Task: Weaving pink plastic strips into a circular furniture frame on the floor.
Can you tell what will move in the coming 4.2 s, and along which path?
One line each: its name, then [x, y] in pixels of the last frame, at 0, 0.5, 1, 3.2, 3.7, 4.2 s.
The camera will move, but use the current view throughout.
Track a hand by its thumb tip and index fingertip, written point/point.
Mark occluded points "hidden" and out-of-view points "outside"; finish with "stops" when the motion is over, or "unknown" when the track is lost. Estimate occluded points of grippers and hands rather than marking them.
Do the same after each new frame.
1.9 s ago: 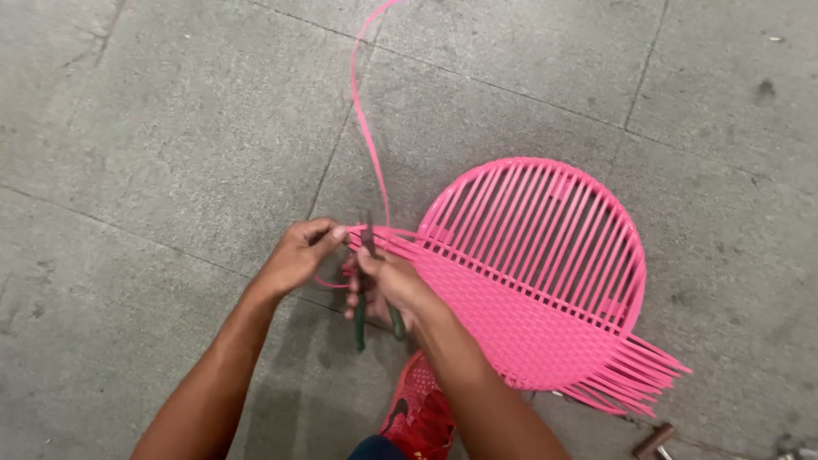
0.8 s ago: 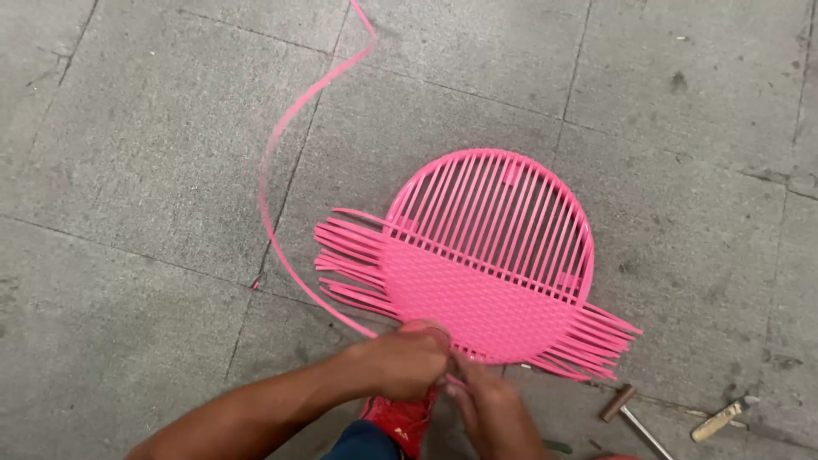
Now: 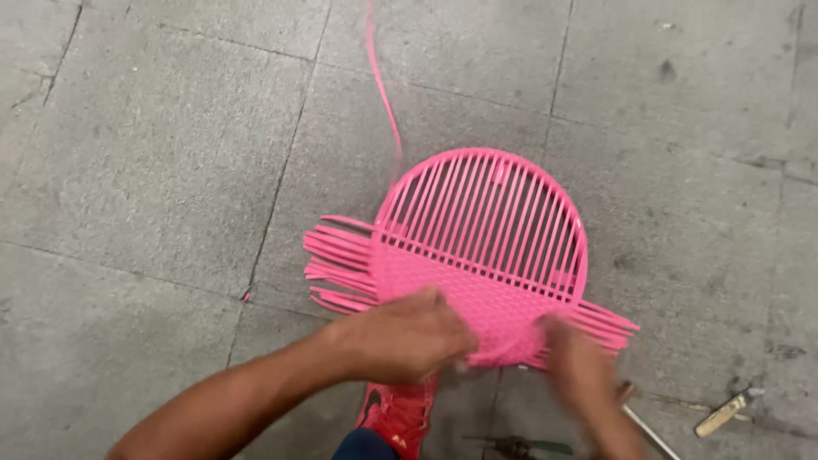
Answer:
long pink plastic strip: [394, 141] [328, 169] [525, 83] [208, 89] [193, 132] [30, 30]
left hand: [451, 343]/[441, 336] [425, 318]/[427, 316] [536, 364]/[523, 345] [190, 284]/[187, 267] [103, 363]/[97, 349] [113, 268]/[110, 256]
right hand: [541, 350]/[523, 337] [478, 345]/[472, 334] [532, 392]/[516, 379] unknown

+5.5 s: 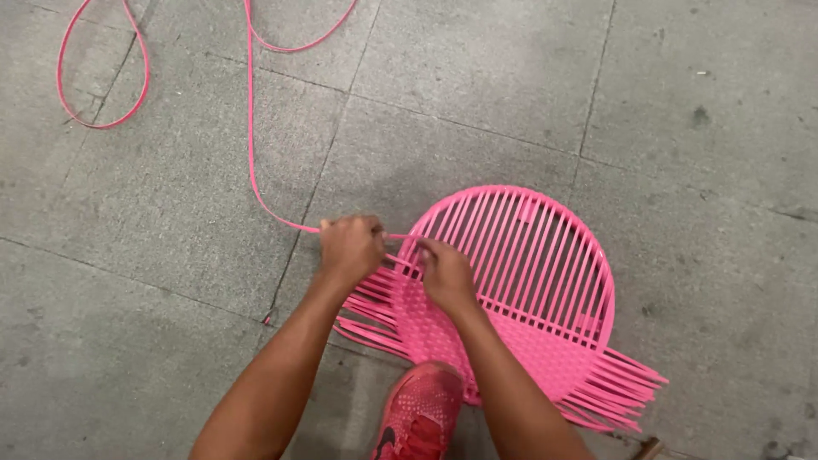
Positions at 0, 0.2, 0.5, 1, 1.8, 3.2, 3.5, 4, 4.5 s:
long pink plastic strip: [253, 172] [256, 179] [261, 188] [251, 168] [271, 182] [300, 154] [308, 181] [317, 176] [321, 194]
right hand: [427, 250]/[423, 240] [424, 248]/[419, 242] [422, 252]/[415, 252] [446, 240]/[455, 248] [463, 275]/[492, 270] [561, 296]/[599, 295] [550, 302]/[586, 297] [571, 312]/[611, 308] [596, 321]/[633, 323]

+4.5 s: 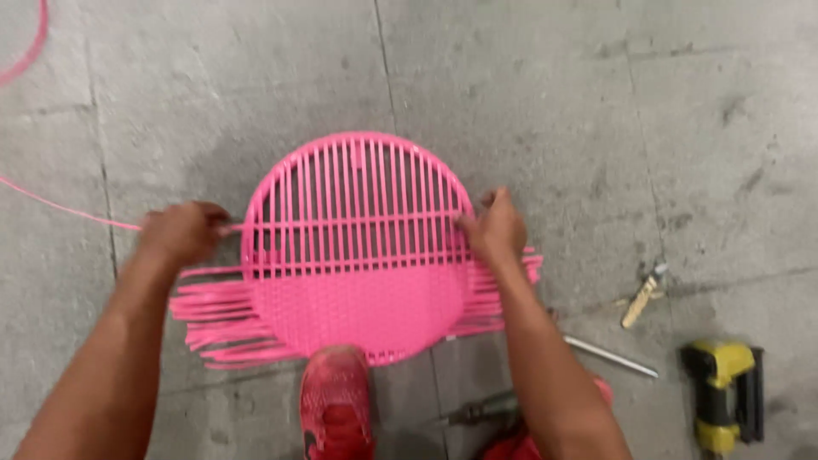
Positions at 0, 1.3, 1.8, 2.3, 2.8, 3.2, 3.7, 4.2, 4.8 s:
long pink plastic strip: [102, 220] [252, 239] [274, 229] [120, 241] [108, 267] [98, 271] [102, 263] [122, 275] [126, 264]
left hand: [229, 229]/[225, 221] [240, 241]/[237, 235] [247, 232]/[251, 221] [253, 241]/[269, 237] [257, 254]/[269, 256] [282, 266]/[305, 251] [300, 256]/[336, 249] [370, 269]/[375, 263] [376, 255]/[401, 258]
right hand: [458, 223]/[489, 209] [532, 241]/[540, 244] [419, 238]/[415, 231] [318, 248]/[295, 234] [328, 258]/[294, 254] [326, 250]/[310, 250] [382, 244]/[359, 246] [392, 278]/[372, 270] [453, 241]/[429, 239]

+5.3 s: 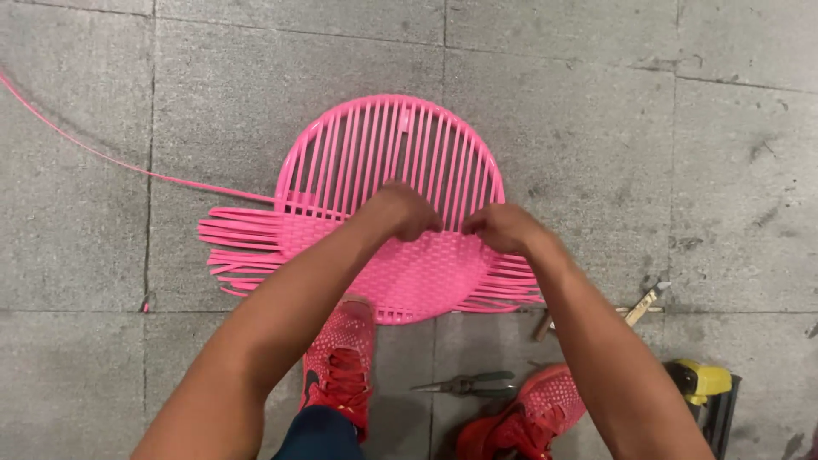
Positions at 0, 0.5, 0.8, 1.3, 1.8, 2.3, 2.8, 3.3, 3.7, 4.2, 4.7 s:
green-handled snips: [464, 385] [464, 385] [464, 385] [464, 385] [464, 385] [464, 385] [440, 385] [277, 328] [236, 296] [451, 377] hidden
long pink plastic strip: [179, 181] [166, 207] [166, 207] [166, 207] [166, 207] [166, 207] [108, 199] [21, 195] [2, 176] [43, 167] [64, 172]
left hand: [408, 228]/[436, 234] [268, 255]/[258, 237] [264, 259]/[268, 247] [263, 259]/[280, 243] [327, 309]/[332, 280] [337, 314]/[332, 277] [251, 225]/[257, 216] [169, 227]/[167, 230] [176, 230]/[168, 241] [255, 210]/[250, 212] [279, 203]/[267, 196]
right hand: [480, 233]/[465, 230] [474, 373]/[473, 354] [486, 404]/[480, 369] [471, 405]/[469, 375] [445, 390]/[442, 363] [398, 370]/[400, 324] [459, 396]/[443, 364] [258, 322]/[252, 311] [214, 277]/[216, 295] [453, 383]/[453, 364] [297, 204]/[301, 208]

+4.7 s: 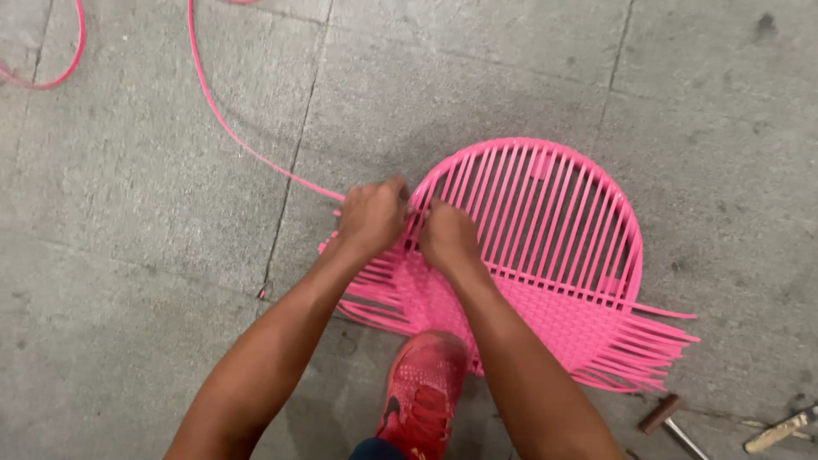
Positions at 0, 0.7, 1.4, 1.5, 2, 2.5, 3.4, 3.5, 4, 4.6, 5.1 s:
long pink plastic strip: [249, 151] [261, 139] [272, 143] [278, 136] [275, 130] [286, 124] [376, 200] [378, 180] [369, 181] [366, 174] [366, 174]
left hand: [411, 207]/[401, 197] [379, 196]/[379, 193] [395, 195]/[395, 195] [390, 197]/[390, 196] [384, 193]/[383, 195] [384, 189]/[384, 189] [368, 187]/[369, 185] [367, 187]/[367, 184] [355, 203]/[356, 195] [358, 256]/[356, 249] [347, 250]/[350, 256]
right hand: [427, 210]/[427, 213] [457, 200]/[475, 209] [504, 227]/[535, 218] [511, 227]/[544, 219] [546, 238]/[583, 232] [583, 255]/[625, 248] [615, 255]/[624, 259] [615, 254]/[634, 263] [664, 295]/[677, 296] [549, 351]/[556, 333] [633, 376]/[636, 364]

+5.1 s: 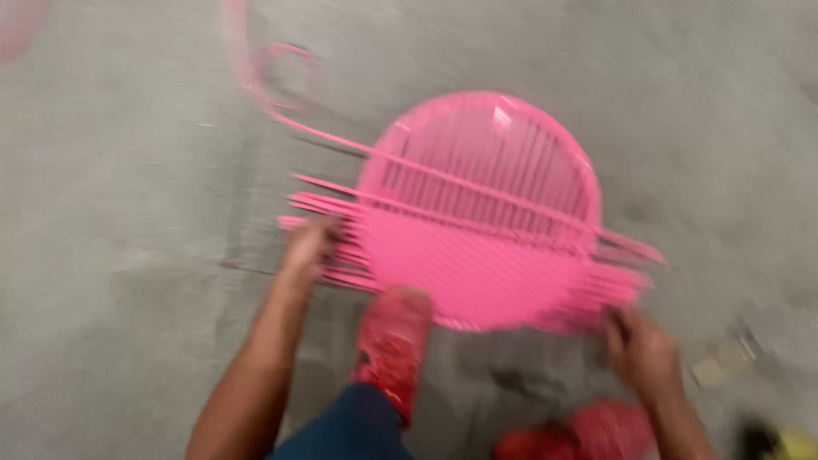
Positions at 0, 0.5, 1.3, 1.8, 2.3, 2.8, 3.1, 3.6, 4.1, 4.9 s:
small metal pin: [588, 408] [588, 408] [530, 348] [492, 309] [409, 272] [425, 241] [425, 241] [434, 252] [429, 245] [412, 228]
left hand: [329, 221]/[334, 227] [329, 221]/[329, 212] [352, 226]/[357, 224] [367, 226]/[358, 225] [377, 222]/[371, 223] [368, 225]/[362, 228] [367, 219]/[359, 222] [367, 217]/[362, 222] [362, 215]/[357, 216] [334, 213]/[334, 210]
right hand: [608, 325]/[610, 314] [652, 405]/[653, 392] [592, 405]/[586, 397] [502, 318]/[498, 309] [420, 278]/[416, 271] [430, 249]/[434, 256] [430, 250]/[434, 258] [436, 258]/[439, 264] [432, 253]/[434, 258] [409, 230]/[416, 239]

